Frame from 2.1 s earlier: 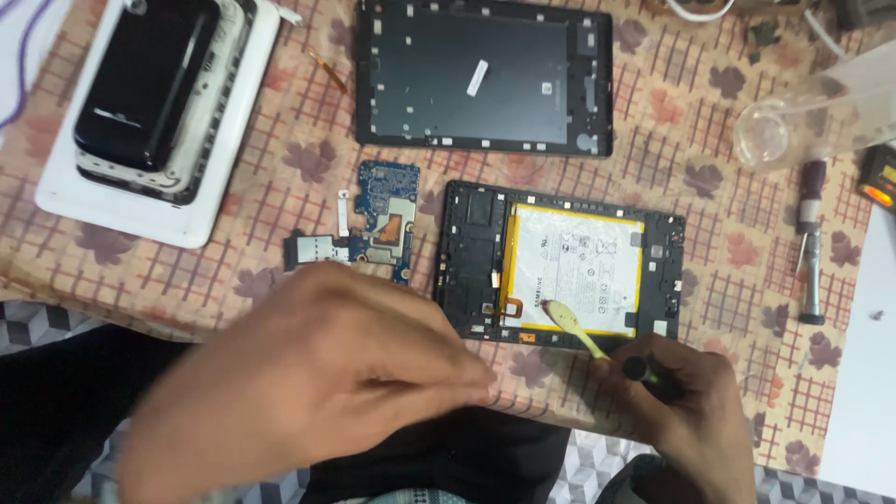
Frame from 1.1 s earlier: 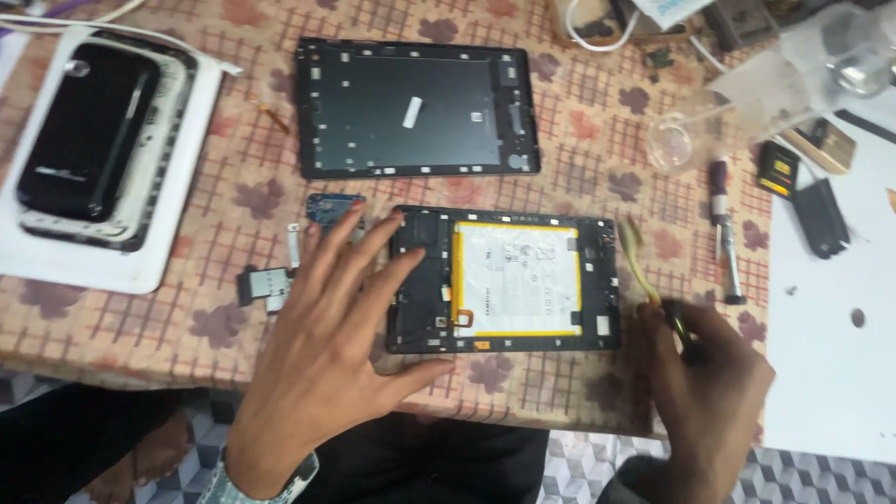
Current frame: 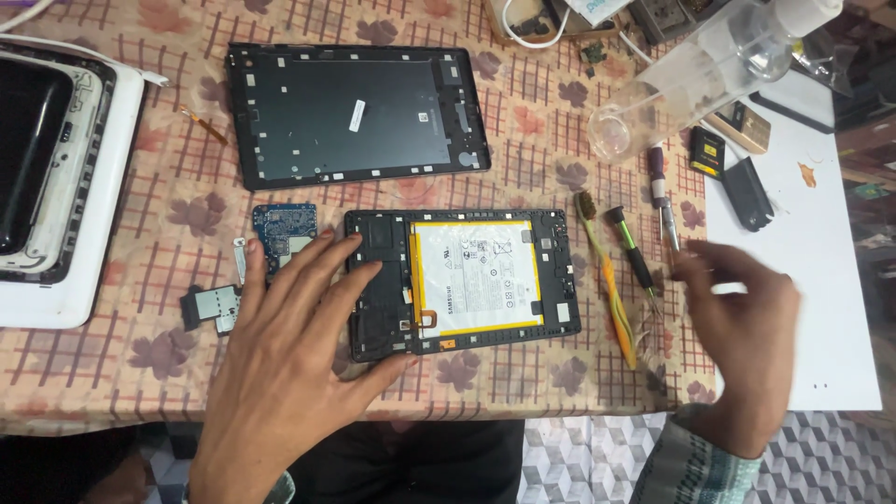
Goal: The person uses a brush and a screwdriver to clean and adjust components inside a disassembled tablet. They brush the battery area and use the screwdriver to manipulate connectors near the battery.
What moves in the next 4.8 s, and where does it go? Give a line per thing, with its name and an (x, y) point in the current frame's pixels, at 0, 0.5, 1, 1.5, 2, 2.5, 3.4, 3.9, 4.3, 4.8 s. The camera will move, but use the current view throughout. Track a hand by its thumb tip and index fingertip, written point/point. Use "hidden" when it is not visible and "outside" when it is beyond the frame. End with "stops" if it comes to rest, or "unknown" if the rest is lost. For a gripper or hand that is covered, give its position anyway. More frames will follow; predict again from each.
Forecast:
silver screwdriver with black cap: (671, 235) (734, 242) (523, 383) (489, 404) (471, 399) (476, 403) (471, 397) (471, 399) (472, 400) (482, 407)
left hand: (405, 369)/(364, 269) (400, 372)/(360, 270) (398, 375)/(375, 288) (363, 343)/(359, 279) (365, 343)/(359, 278) (368, 345)/(362, 281) (368, 345)/(366, 285) (369, 346)/(365, 286) (370, 348)/(366, 288) (373, 356)/(369, 295)
right hand: (677, 259)/(689, 244) (753, 289)/(737, 274) (571, 357)/(546, 352) (456, 373)/(464, 376) (425, 377)/(441, 379) (429, 383)/(441, 379) (425, 379)/(441, 378) (423, 374)/(439, 373) (426, 375)/(442, 376) (433, 378)/(447, 379)

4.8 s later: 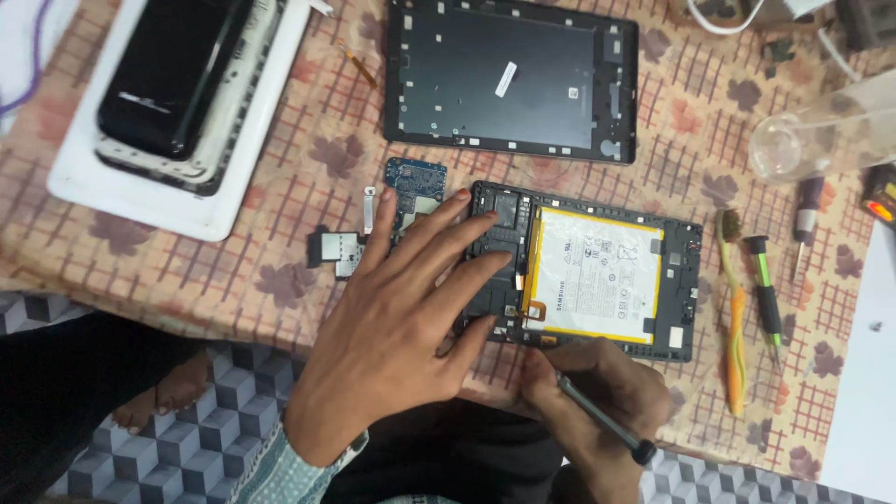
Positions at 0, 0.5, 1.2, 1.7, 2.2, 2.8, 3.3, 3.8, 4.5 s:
silver screwdriver with black cap: (588, 405) (595, 415) (601, 413) (591, 411) (608, 408) (604, 404) (608, 398) (599, 405) (599, 406)
left hand: (485, 325)/(495, 262) (496, 354)/(506, 285) (495, 349)/(505, 284) (495, 338)/(496, 267) (487, 308)/(483, 244) (484, 305)/(476, 248) stops
right hand: (533, 360)/(548, 365) (538, 376)/(548, 387) (549, 369)/(564, 369) (545, 360)/(553, 356) (555, 359)/(558, 352) (548, 358)/(551, 348) stops

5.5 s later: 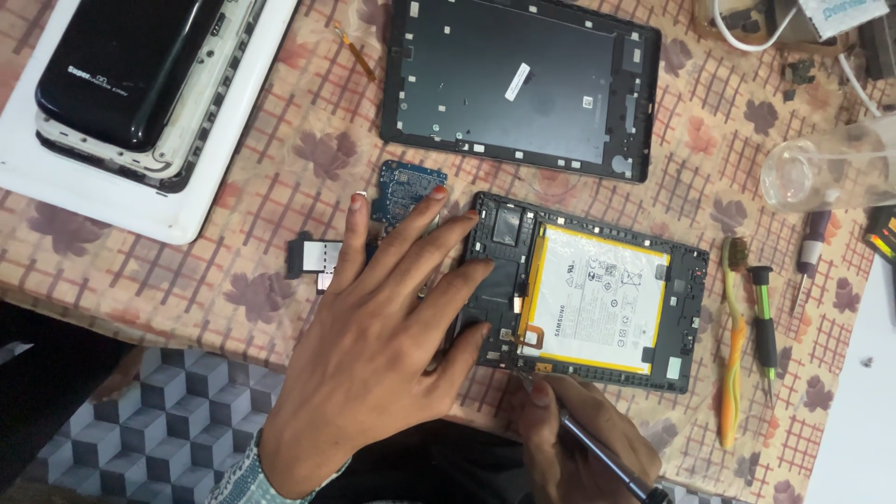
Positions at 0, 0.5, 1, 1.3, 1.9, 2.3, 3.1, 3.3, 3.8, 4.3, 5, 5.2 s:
silver screwdriver with black cap: (591, 442) (590, 443) (582, 446) (579, 446) (586, 446) (582, 445) (581, 444) (581, 443) (595, 446) (610, 439) (595, 422) (597, 400)
right hand: (538, 384)/(554, 370) (539, 386)/(553, 370) (534, 388)/(547, 369) (532, 384)/(543, 370) (536, 388)/(546, 374) (539, 383)/(547, 369) (536, 385)/(547, 369) (534, 383)/(545, 370) (553, 390)/(556, 376) (601, 424)/(584, 375) (537, 393)/(544, 381) (549, 382)/(550, 368)

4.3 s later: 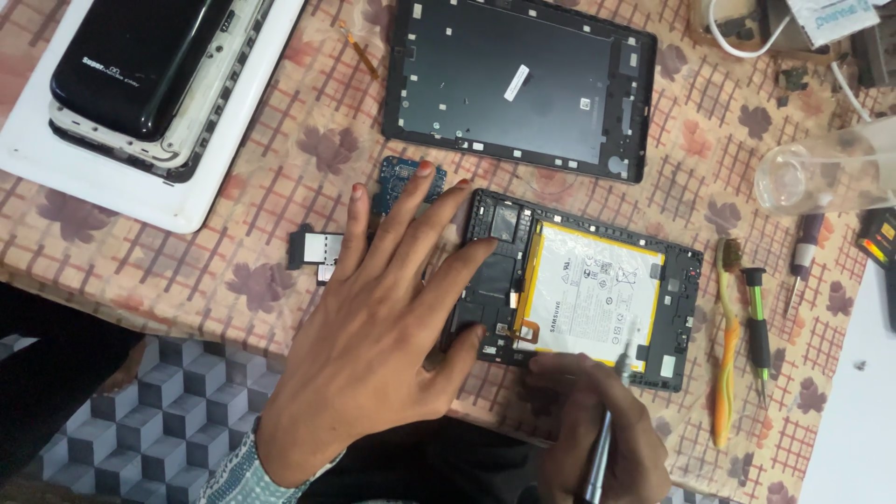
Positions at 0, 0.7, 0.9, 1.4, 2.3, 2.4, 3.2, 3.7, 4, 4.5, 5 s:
silver screwdriver with black cap: (606, 426) (592, 412) (594, 391) (592, 391) (587, 396) (593, 393) (588, 394) (587, 393) (584, 396) (587, 397) (582, 403)
left hand: (473, 335)/(479, 250) (478, 331)/(465, 259) stops
right hand: (598, 410)/(581, 365) (535, 383)/(542, 372) (547, 374)/(547, 360) (538, 368)/(543, 356) (540, 374)/(541, 361) (543, 373)/(543, 362) (537, 372)/(541, 360) (533, 373)/(537, 361) stops

